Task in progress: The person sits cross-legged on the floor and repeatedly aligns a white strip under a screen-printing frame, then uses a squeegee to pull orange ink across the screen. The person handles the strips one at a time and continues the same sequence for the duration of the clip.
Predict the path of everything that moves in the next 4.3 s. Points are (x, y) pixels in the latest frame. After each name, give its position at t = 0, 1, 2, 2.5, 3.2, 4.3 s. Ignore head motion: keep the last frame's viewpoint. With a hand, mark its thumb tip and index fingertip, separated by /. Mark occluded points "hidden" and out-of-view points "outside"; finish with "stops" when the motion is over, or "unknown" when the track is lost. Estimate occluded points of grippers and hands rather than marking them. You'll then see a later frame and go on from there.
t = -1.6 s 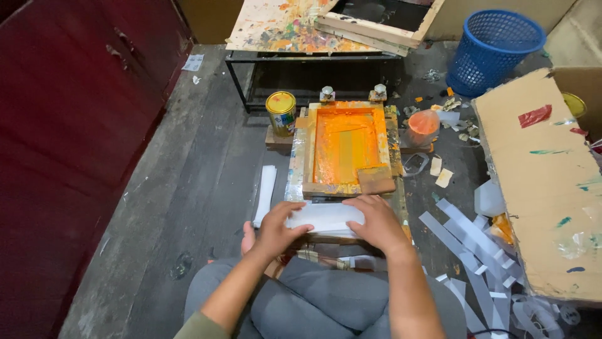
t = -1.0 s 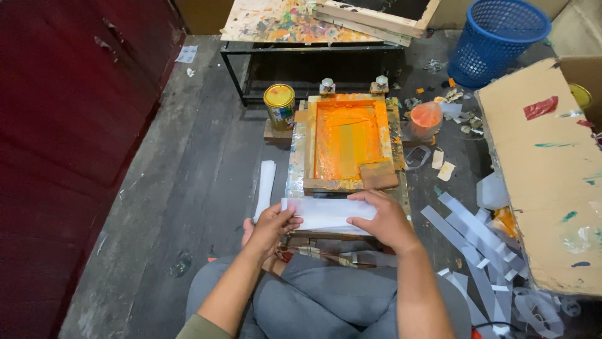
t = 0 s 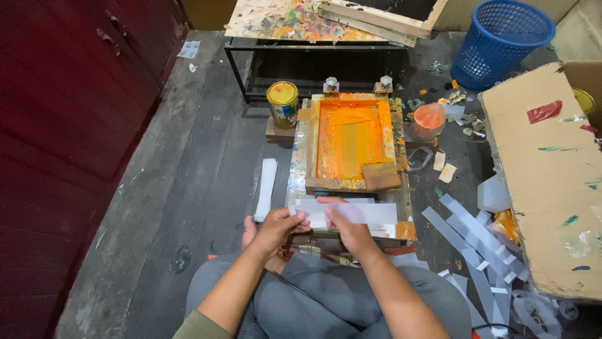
translucent white strip: (346, 213) (304, 202) (300, 202) (296, 207) (304, 192) (312, 201)
left hand: (304, 215)/(306, 217) (270, 195)/(287, 189) (260, 190)/(273, 201) (263, 190)/(276, 203) (306, 213)/(305, 204) (311, 218)/(311, 204)
right hand: (328, 209)/(319, 201) (337, 202)/(330, 193) (333, 207)/(327, 195) (330, 216)/(325, 208) (323, 220)/(324, 214) (322, 223)/(322, 220)

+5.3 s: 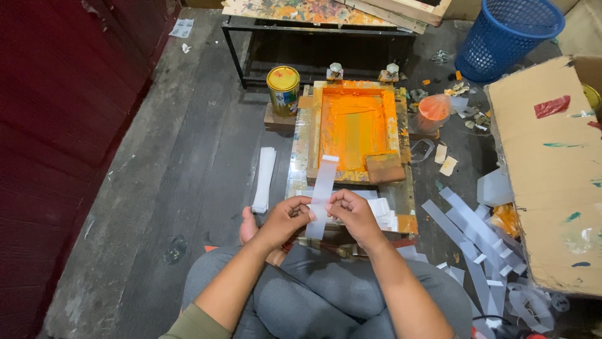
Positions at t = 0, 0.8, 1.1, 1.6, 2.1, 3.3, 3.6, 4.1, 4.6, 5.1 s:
translucent white strip: (322, 198) (317, 204) (317, 203) (317, 204) (317, 208) (348, 167) (348, 167) (348, 167) hidden hidden
wooden squeegee: (385, 168) (385, 168) (385, 168) (379, 165) (379, 161) (398, 107) (399, 107) (384, 154) (379, 169) (359, 131)
orange-inked screen-printing frame: (355, 131) (355, 131) (355, 131) (353, 134) (353, 130) (361, 97) (362, 97) (357, 125) (353, 133) (354, 131)
left hand: (314, 215)/(316, 204) (310, 215)/(311, 202) (307, 215)/(309, 202) (306, 214)/(309, 201) (309, 218)/(311, 205) (357, 196)/(353, 183) (357, 197)/(354, 179) (316, 196)/(310, 174) (325, 198)/(318, 180) (326, 181)/(317, 164)
right hand: (328, 208)/(327, 203) (360, 192)/(363, 175) (362, 193)/(368, 169) (368, 191)/(371, 167) (367, 183)/(373, 162) (379, 126)/(398, 104) (377, 127)/(398, 104) (369, 176)/(372, 143) (367, 188)/(369, 159) (366, 136)/(352, 124)

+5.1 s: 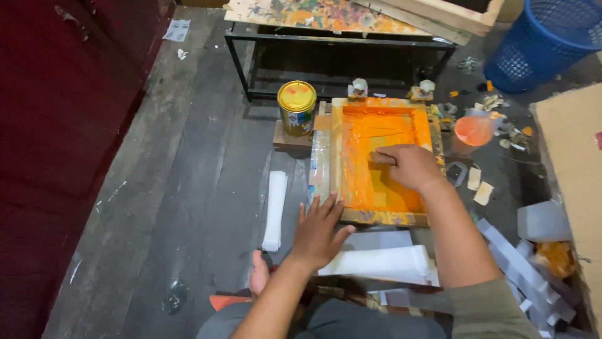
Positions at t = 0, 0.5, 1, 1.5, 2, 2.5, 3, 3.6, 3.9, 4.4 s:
wooden squeegee: (388, 158) (385, 194) (385, 203) (384, 167) (384, 208) (385, 167) (385, 205) (385, 182) (382, 174) (385, 210)
left hand: (354, 228)/(342, 203) (353, 239)/(341, 211) (356, 241)/(345, 214) (355, 231)/(346, 202) (355, 249)/(343, 221) (357, 237)/(346, 210) (350, 248)/(341, 218) (358, 243)/(348, 214) (355, 233)/(344, 206) (351, 256)/(340, 226)
right hand: (396, 167)/(379, 150) (392, 205)/(375, 184) (391, 213)/(374, 199) (388, 185)/(377, 158) (392, 219)/(373, 204) (390, 181)/(379, 161) (391, 215)/(374, 198) (395, 189)/(381, 174) (380, 188)/(372, 165) (385, 222)/(371, 203)

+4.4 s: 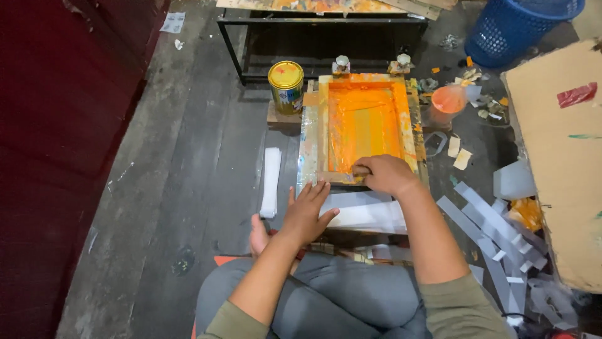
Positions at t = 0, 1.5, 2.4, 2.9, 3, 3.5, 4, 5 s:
wooden squeegee: (367, 169) (367, 157) (370, 172) (368, 131) (365, 138) (370, 167) (368, 142) (366, 143)
left hand: (338, 210)/(329, 187) (342, 198)/(332, 175) (337, 209)/(327, 186) (340, 188)/(329, 167) (340, 187)/(330, 167) (335, 207)/(326, 184) (340, 189)/(331, 169) (340, 193)/(331, 170)
right hand: (366, 179)/(355, 166) (372, 164)/(358, 153) (377, 181)/(361, 164) (371, 146)/(362, 125) (367, 152)/(358, 132) (373, 176)/(364, 164) (368, 154)/(360, 135) (370, 155)/(361, 136)

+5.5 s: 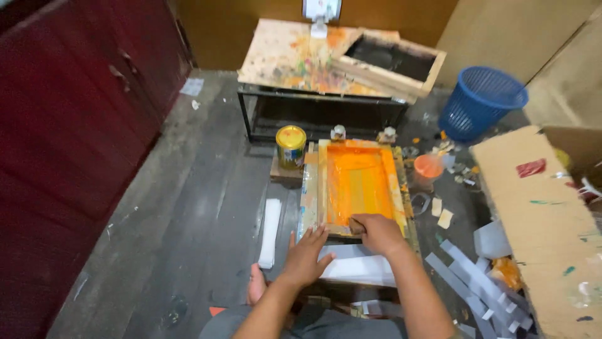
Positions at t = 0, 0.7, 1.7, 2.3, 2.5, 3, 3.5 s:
wooden squeegee: (360, 225) (402, 249) (398, 262) (390, 219) (390, 220) (392, 218) (411, 199)
orange-inked screen-printing frame: (359, 187) (359, 187) (359, 187) (359, 187) (359, 187) (357, 185) (364, 176)
left hand: (334, 255)/(327, 230) (324, 270)/(316, 246) (327, 280)/(315, 258) (325, 271)/(320, 249) (322, 269)/(318, 249) (324, 266)/(321, 248) (349, 263)/(349, 246)
right hand: (365, 232)/(351, 217) (405, 260)/(402, 234) (406, 274)/(398, 249) (391, 230)/(384, 206) (386, 230)/(381, 206) (375, 237)/(379, 206) (385, 218)/(394, 202)

